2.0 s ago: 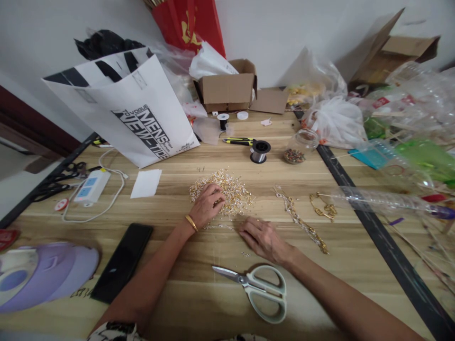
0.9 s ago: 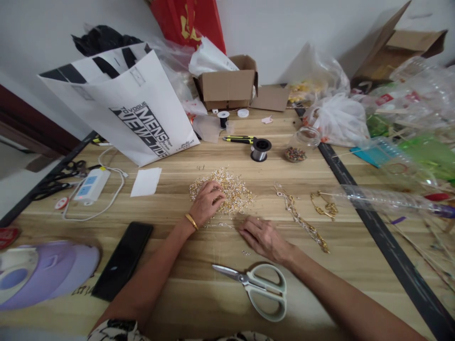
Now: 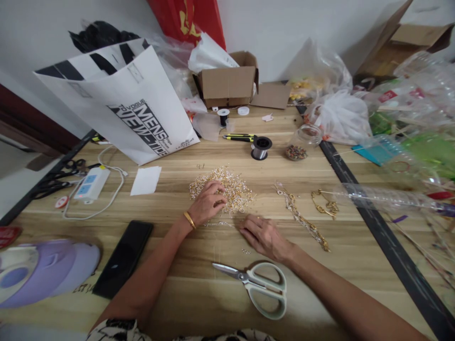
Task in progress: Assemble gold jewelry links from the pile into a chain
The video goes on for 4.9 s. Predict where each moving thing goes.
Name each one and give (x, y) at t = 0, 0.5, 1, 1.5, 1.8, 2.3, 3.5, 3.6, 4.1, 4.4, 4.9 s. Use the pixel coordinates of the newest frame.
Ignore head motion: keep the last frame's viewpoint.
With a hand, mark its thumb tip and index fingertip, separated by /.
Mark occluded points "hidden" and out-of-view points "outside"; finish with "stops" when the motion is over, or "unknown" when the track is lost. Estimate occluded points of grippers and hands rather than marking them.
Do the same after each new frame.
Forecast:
thin partly assembled chain: (222, 224) (222, 224) (222, 224) (222, 224) (222, 224) (222, 224) (233, 218) (233, 217) (236, 217) (236, 219) (237, 221)
small gold link: hidden hidden hidden hidden (226, 198) (225, 199) (231, 210) (231, 210) (233, 212) (235, 214) (237, 216)
left hand: (226, 202)/(226, 205) (225, 202)/(227, 204) (228, 201)/(228, 205) (229, 202)/(228, 204) (226, 198)/(226, 200) (226, 200)/(224, 202) (232, 212)/(232, 212) (232, 212)/(231, 211) (234, 214)/(233, 212) (236, 216)/(234, 216) (239, 218)/(237, 219)
right hand: (242, 232)/(239, 231) (242, 231)/(239, 231) (242, 232)/(239, 232) (242, 232)/(240, 231) (242, 231)/(240, 232) (243, 230)/(242, 232) (242, 216)/(243, 218) (242, 216)/(243, 218) (243, 215)/(243, 218) (243, 218)/(242, 221) (243, 224)/(242, 225)

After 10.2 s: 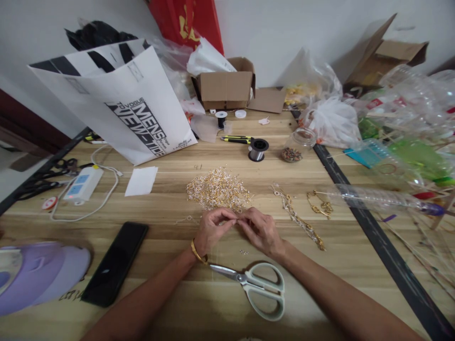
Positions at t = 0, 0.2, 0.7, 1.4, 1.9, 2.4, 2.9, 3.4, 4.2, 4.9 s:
left hand: (237, 221)/(237, 222) (237, 221)/(236, 221) (235, 221)/(237, 219) (233, 218)/(236, 220) (231, 216)/(235, 217) (233, 217)/(237, 215) (229, 205)/(230, 202) (234, 185)/(232, 183) (243, 177)/(240, 180) (244, 177)/(240, 179)
right hand: (240, 224)/(238, 221) (240, 223)/(237, 220) (241, 223)/(236, 222) (242, 221)/(239, 219) (254, 205)/(247, 206) (241, 224)/(238, 218) (242, 221)/(237, 222) (242, 222)/(237, 223) (249, 206)/(249, 210) (240, 216)/(238, 218)

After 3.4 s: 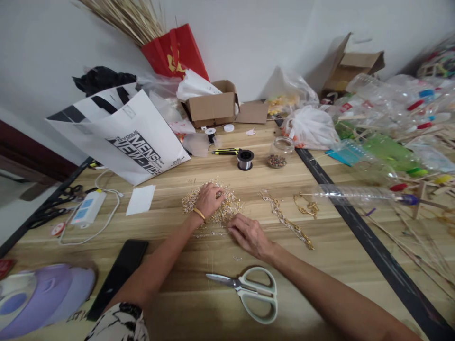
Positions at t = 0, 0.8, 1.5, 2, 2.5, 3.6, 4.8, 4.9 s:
left hand: (225, 196)/(224, 194) (230, 188)/(227, 190) (230, 188)/(228, 189) (223, 212)/(228, 214) (228, 233)/(229, 227) (222, 232)/(225, 234) (219, 231)/(220, 230) (220, 231)/(222, 230)
right hand: (231, 230)/(227, 231) (236, 214)/(237, 218) (227, 224)/(227, 226) (231, 223)/(232, 225) stops

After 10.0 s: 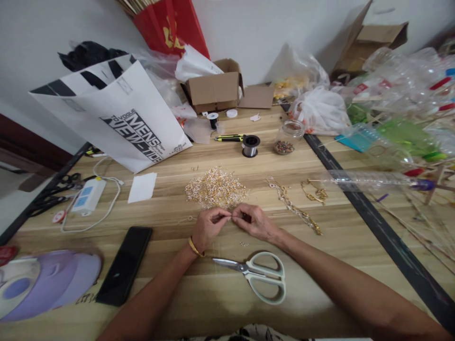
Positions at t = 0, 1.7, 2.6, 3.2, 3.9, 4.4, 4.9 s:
left hand: (230, 218)/(232, 218) (227, 218)/(229, 221) (238, 221)/(235, 217) (238, 218)/(235, 220) (244, 229)/(241, 229) (242, 230)/(238, 229) (239, 226)/(236, 227)
right hand: (235, 220)/(235, 222) (244, 206)/(237, 203) (235, 218)/(234, 220) unknown

